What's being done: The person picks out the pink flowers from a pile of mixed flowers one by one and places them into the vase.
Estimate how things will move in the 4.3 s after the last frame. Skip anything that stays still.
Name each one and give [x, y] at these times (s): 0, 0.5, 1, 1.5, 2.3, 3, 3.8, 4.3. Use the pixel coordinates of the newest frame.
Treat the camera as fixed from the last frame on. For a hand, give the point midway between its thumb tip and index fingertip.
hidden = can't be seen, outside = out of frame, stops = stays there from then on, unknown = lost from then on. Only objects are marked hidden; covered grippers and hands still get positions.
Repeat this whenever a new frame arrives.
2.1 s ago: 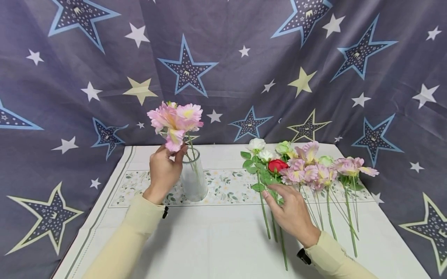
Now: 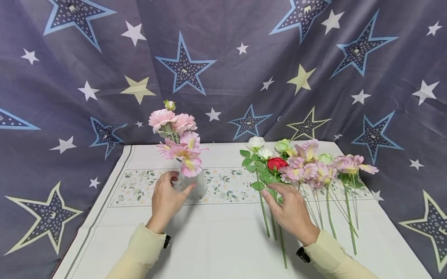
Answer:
left hand: [182, 179] [189, 187] [202, 193] [217, 194] [222, 194] [223, 198] stops
right hand: [258, 188] [261, 187] [266, 187] [271, 187] [286, 187] [302, 198] [309, 214] [300, 206]

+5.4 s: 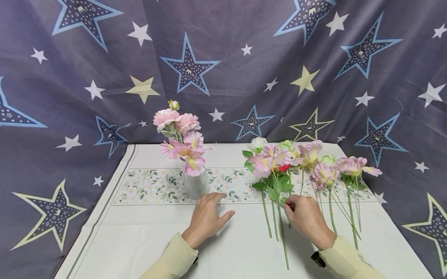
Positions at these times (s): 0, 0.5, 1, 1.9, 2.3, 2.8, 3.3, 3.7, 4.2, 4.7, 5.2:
pink and yellow iris flower: [270, 161] [258, 162] [250, 163] [239, 167] [237, 168] [239, 167] [241, 165] [242, 159] [237, 152] [226, 139] [207, 126]
left hand: [224, 202] [225, 202] [229, 203] [242, 197] [243, 195] [246, 195] [248, 194] [244, 189] [236, 182] [225, 166] [207, 152]
right hand: [277, 204] [268, 207] [261, 209] [251, 214] [249, 216] [249, 216] [248, 213] [247, 208] [254, 199] [261, 194] [261, 193]

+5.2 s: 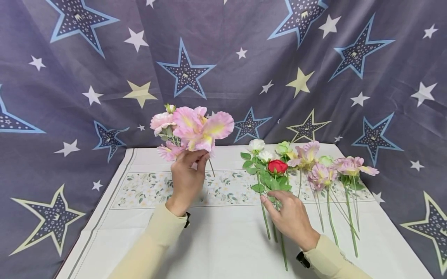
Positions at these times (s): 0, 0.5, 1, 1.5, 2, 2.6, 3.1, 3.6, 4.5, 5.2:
pink and yellow iris flower: [203, 129] [190, 122] [181, 115] [182, 117] [188, 123] [200, 133] [200, 147] stops
left hand: [203, 154] [192, 147] [182, 143] [181, 143] [186, 147] [188, 153] [186, 160] [189, 162] [199, 178] [221, 193]

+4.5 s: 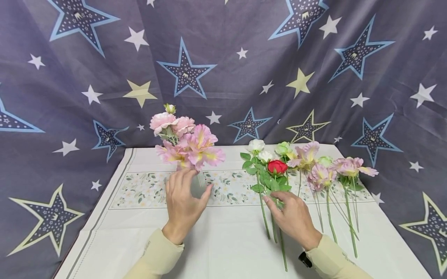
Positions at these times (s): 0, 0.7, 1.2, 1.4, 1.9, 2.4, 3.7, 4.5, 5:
pink and yellow iris flower: [305, 155] [305, 155] [305, 155] [305, 155] [305, 155] [305, 155] [304, 155] [299, 149] [288, 141]
left hand: [200, 178] [221, 194] [224, 196] [224, 197] [222, 197] [220, 199] stops
right hand: [261, 195] [266, 193] [271, 192] [275, 191] [290, 190] [303, 190] [310, 202] [303, 195] [292, 192]

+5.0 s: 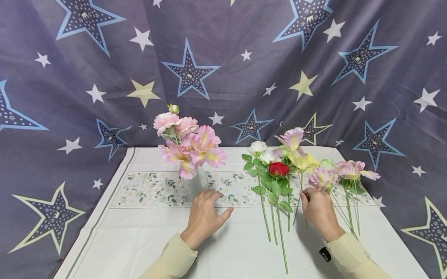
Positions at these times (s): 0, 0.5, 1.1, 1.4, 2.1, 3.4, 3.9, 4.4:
pink and yellow iris flower: [291, 143] [280, 139] [261, 143] [253, 144] [243, 146] [240, 151] [244, 152] [247, 154]
left hand: [222, 202] [222, 202] [225, 201] [228, 199] [244, 187] [248, 185] [247, 183] [245, 183]
right hand: [294, 194] [283, 194] [270, 198] [264, 200] [255, 204] [250, 210] [249, 207] [257, 202]

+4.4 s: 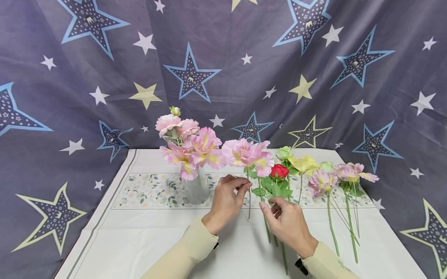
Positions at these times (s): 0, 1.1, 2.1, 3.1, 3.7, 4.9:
pink and yellow iris flower: [247, 155] [203, 139] [170, 115] [178, 128] [172, 122] [185, 149]
left hand: [245, 183] [209, 163] [181, 137] [185, 148] [181, 146] [184, 167]
right hand: [257, 203] [262, 197] stops

